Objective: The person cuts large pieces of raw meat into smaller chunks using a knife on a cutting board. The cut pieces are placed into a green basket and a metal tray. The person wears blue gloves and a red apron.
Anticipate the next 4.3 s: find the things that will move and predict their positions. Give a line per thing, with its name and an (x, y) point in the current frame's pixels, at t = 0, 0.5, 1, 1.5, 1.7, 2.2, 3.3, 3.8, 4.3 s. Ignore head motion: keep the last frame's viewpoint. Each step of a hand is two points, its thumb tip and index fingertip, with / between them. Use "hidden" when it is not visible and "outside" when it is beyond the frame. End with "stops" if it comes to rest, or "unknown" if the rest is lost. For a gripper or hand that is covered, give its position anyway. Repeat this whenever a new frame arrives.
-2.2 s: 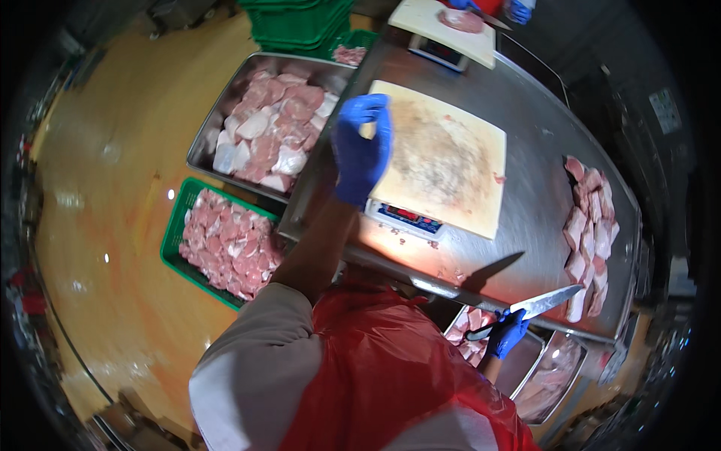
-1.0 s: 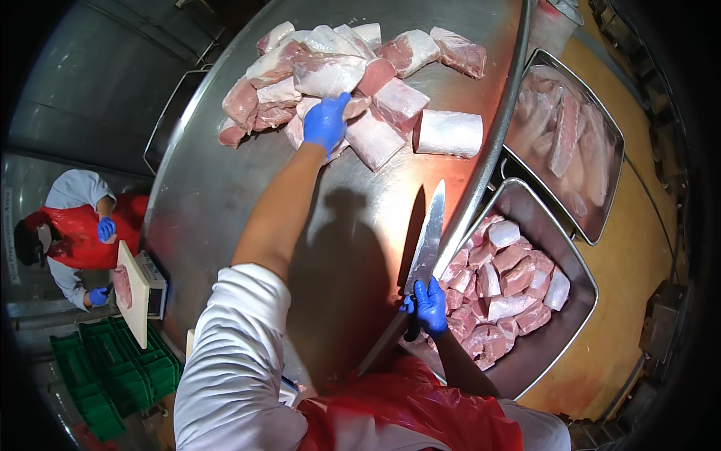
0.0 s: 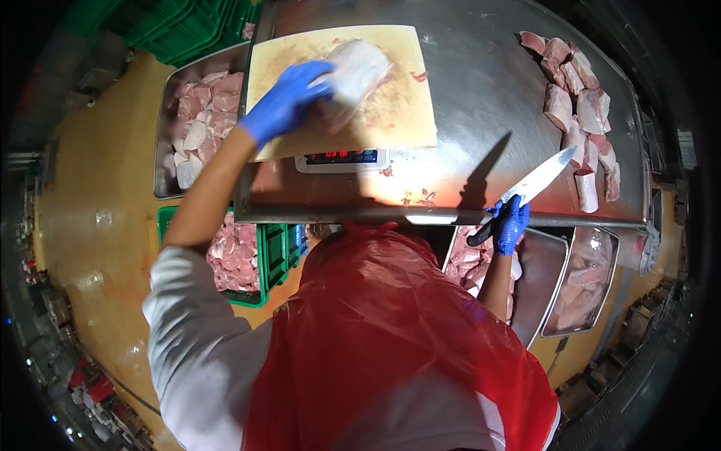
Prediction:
large knife with black handle: (525, 192) (500, 141) (454, 97) (307, 114) (290, 110) (417, 149) (457, 116) (367, 64) (420, 72)
broad fat-capped piece of pork: (353, 79) (311, 97) (311, 97) (311, 97) (311, 97) (311, 97) (311, 97) (319, 94) (311, 116)
left hand: (310, 93)/(326, 78) (209, 184)/(209, 177) (255, 158)/(250, 148) (316, 141)/(310, 132) (317, 141)/(313, 134) (304, 153)/(301, 151) (216, 225)/(207, 214) (309, 66)/(310, 57) (287, 135)/(289, 128)
right hand: (517, 198)/(513, 195) (495, 153)/(490, 150) (441, 132)/(444, 131) (343, 141)/(346, 131) (335, 137)/(329, 121) (459, 168)/(452, 157) (459, 160)/(462, 150) (363, 70)/(362, 73) (413, 87)/(406, 88)

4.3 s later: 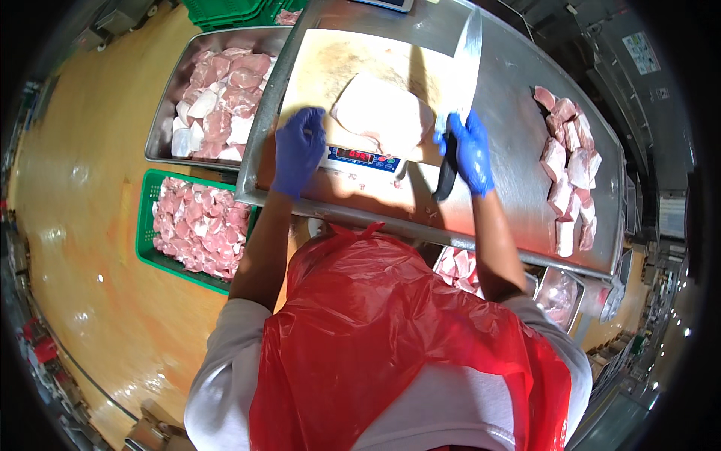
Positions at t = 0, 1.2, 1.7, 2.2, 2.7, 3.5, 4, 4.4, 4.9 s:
large knife with black handle: (461, 99) (435, 193) (367, 112) (463, 187) (436, 97) (370, 101) (411, 141) (373, 120) (454, 146)
broad fat-capped piece of pork: (381, 113) (381, 113) (381, 113) (381, 113) (383, 109) (402, 100) stops
left hand: (324, 123)/(326, 116) (332, 134)/(330, 129) (375, 154)/(374, 144) (261, 160)/(250, 150) (341, 106)/(355, 85) (354, 111)/(348, 114) (367, 111)/(359, 105) (357, 118)/(348, 119) (188, 221)/(182, 213)
right hand: (452, 111)/(444, 110) (458, 218)/(460, 210) (403, 153)/(404, 144) (483, 214)/(483, 197) (433, 96)/(429, 98) (386, 147)/(393, 142) (433, 197)/(439, 182) (395, 159)/(399, 153) (464, 184)/(468, 180)

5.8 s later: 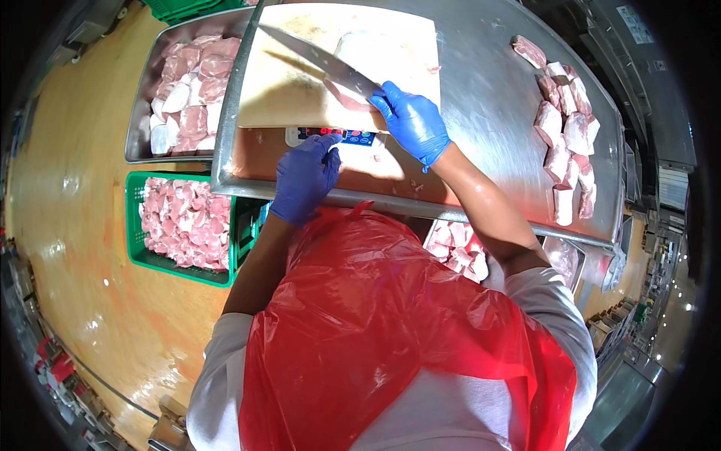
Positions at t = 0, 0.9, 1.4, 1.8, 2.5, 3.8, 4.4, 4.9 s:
large knife with black handle: (344, 73) (359, 103) (504, 117) (459, 68) (462, 82) (515, 262) (520, 247) (528, 188)
broad fat-capped piece of pork: (368, 64) (368, 64) (368, 64) (368, 64) (167, 93) hidden hidden hidden
blocky fat-capped piece of pork: (548, 123) (548, 123) (548, 123) (548, 123) hidden (547, 120) (508, 110) (402, 40)
small pink meat trimming: hidden (367, 120) (216, 177) hidden hidden hidden hidden hidden
left hand: (334, 153)/(335, 137) (365, 134)/(363, 121) (220, 192)/(210, 180) (196, 113)/(195, 99) (193, 82)/(190, 67) (541, 139)/(542, 113) (514, 111)/(506, 106) (412, 41)/(388, 11)
right hand: (386, 109)/(391, 102) (388, 118)/(389, 110) (511, 142)/(514, 141) (458, 70)/(443, 73) (457, 94)/(445, 86) (507, 264)/(502, 260) (513, 249)/(509, 245) (521, 191)/(515, 191)

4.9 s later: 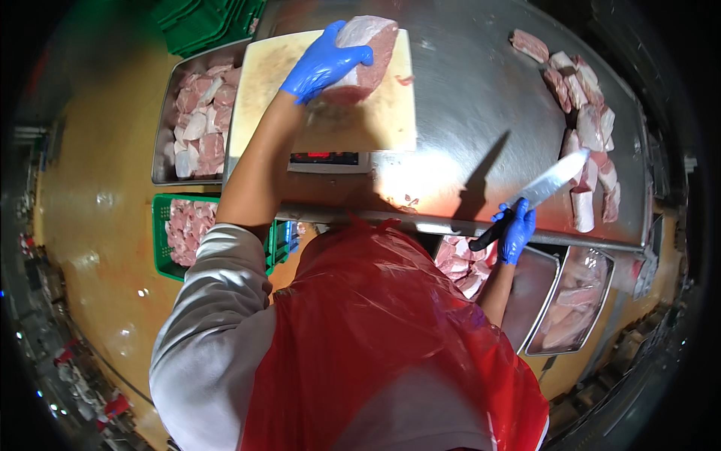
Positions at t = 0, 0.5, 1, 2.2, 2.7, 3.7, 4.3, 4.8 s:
large knife with black handle: (532, 195) (364, 116) (304, 120) (424, 136) (423, 117) (416, 134) (306, 121) (378, 103)
blocky fat-capped piece of pork: (360, 59) (308, 93) (308, 93) (308, 93) (304, 89) (290, 95) stops
left hand: (369, 58)/(349, 31) (273, 139)/(269, 126) (279, 129)/(277, 126) (224, 162)/(215, 150) (301, 119)/(288, 66) (284, 141)/(277, 136) (290, 130)/(280, 138) (209, 191)/(203, 186)
right hand: (524, 199)/(518, 199) (372, 161)/(378, 143) (345, 167)/(343, 150) (417, 183)/(422, 172) (403, 155)/(406, 147) (453, 149)/(447, 136) (342, 135)/(333, 119) (385, 135)/(394, 126)

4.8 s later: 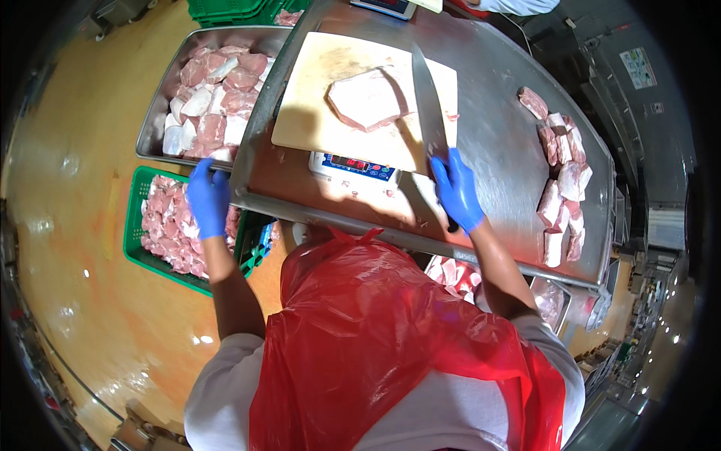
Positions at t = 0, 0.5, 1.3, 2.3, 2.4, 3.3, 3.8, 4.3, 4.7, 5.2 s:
large knife with black handle: (433, 130) (406, 106) (369, 105) (445, 143) (461, 154) (430, 143) (382, 108) (441, 168) (482, 144) (432, 121)
blocky fat-capped piece of pork: (367, 99) (363, 90) (373, 79) (373, 79) (373, 79) (380, 86) (386, 90) (397, 95) (393, 102) (387, 89)
small pink meat trimming: hidden hidden (367, 114) (326, 132) (267, 156) hidden hidden hidden hidden hidden
left hand: (223, 174)/(216, 167) (336, 80)/(342, 49) (355, 114)/(349, 117) (313, 144)/(314, 135) (261, 173)/(258, 165) (372, 110)/(368, 76) (342, 145)/(341, 144) (400, 148)/(398, 124) (380, 127)/(375, 98) (382, 131)/(384, 119)
right hand: (435, 160)/(440, 153) (402, 118)/(396, 111) (399, 130)/(402, 121) (461, 156)/(459, 148) (479, 173)/(479, 163) (435, 175)/(440, 170) (406, 136)/(410, 126) (460, 190)/(464, 184) (479, 175)/(482, 174) (438, 151)/(443, 148)

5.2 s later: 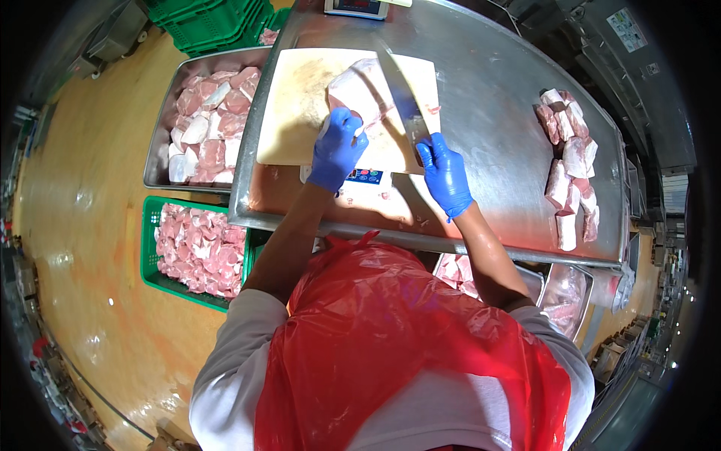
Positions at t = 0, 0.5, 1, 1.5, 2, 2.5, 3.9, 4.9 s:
large knife with black handle: (410, 118) (351, 109) (388, 123) (414, 158) (455, 149) (474, 154) (433, 163) (434, 158)
blocky fat-capped piece of pork: (360, 95) (368, 93) (368, 93) (368, 93) (368, 93) (371, 103) (367, 117) (367, 117)
thin pink meat slice: hidden (351, 121) (335, 133) (314, 135) hidden hidden hidden hidden
left hand: (363, 137)/(362, 125) (359, 134)/(353, 128) (330, 150)/(323, 149) (297, 148)/(289, 148) (206, 164)/(191, 146) (387, 94)/(369, 55) (328, 151)/(323, 140) (240, 182)/(237, 171)
right hand: (420, 148)/(425, 145) (380, 137)/(383, 128) (421, 157)/(418, 142) (441, 178)/(441, 169) (449, 174)/(451, 176) (463, 180)/(465, 181) (457, 196)/(460, 189) (442, 199)/(447, 188)

